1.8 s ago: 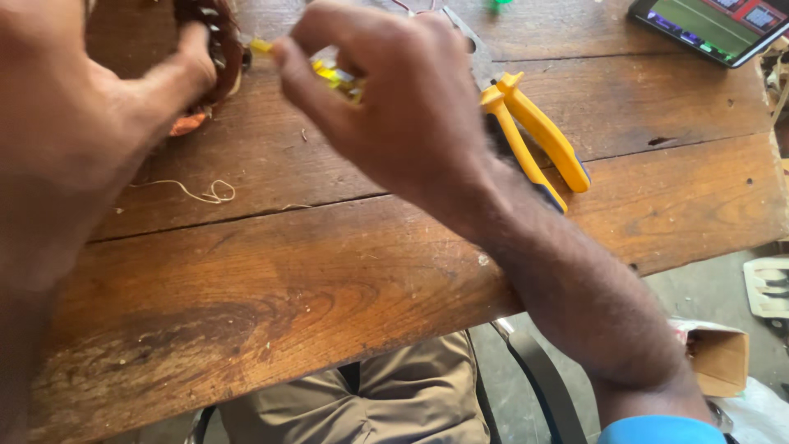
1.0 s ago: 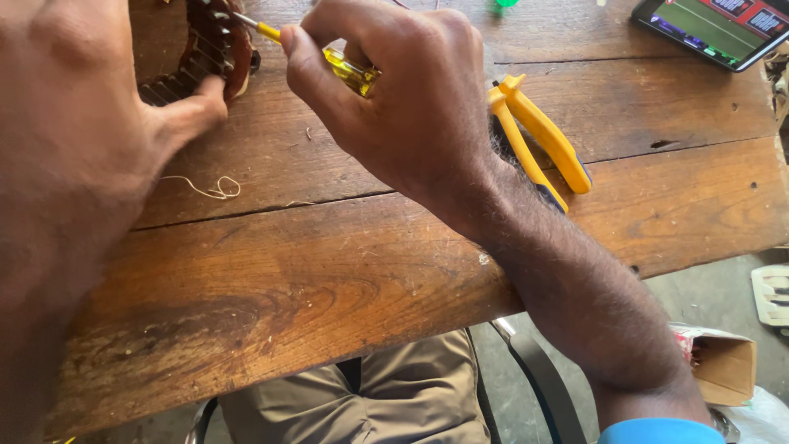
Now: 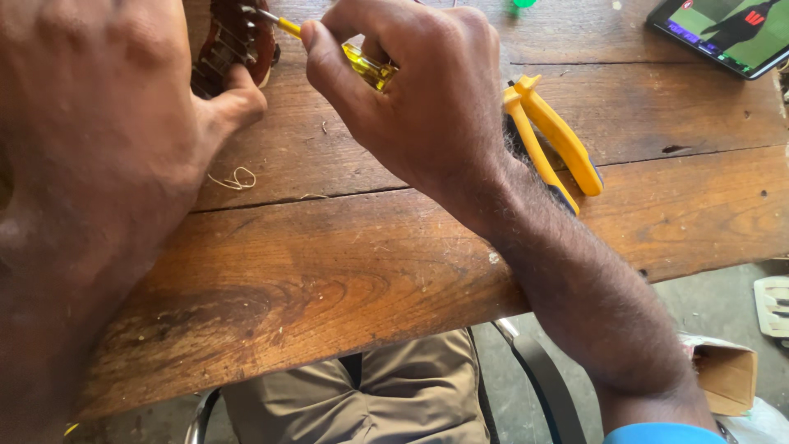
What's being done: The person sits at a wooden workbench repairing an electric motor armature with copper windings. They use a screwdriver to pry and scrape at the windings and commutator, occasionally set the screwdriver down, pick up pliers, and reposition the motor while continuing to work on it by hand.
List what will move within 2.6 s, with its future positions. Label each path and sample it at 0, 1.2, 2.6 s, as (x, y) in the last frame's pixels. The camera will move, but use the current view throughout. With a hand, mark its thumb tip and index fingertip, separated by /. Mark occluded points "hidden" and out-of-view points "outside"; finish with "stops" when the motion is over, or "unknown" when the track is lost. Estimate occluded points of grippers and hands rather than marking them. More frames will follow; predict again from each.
yellow screwdriver: (349, 54) (348, 58) (339, 84)
right hand: (314, 39)/(327, 32) (312, 40)/(326, 39) (308, 78)/(328, 73)

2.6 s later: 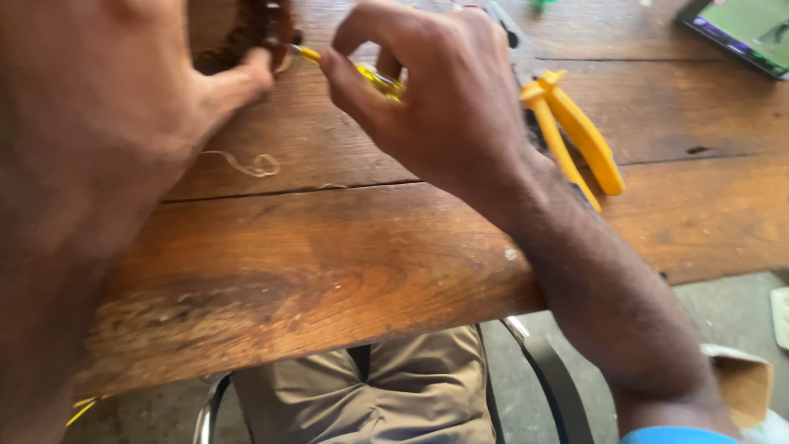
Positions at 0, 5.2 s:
left hand: (258, 76)/outside outside/(173, 2)
right hand: (334, 67)/(353, 63) (279, 137)/(259, 80)

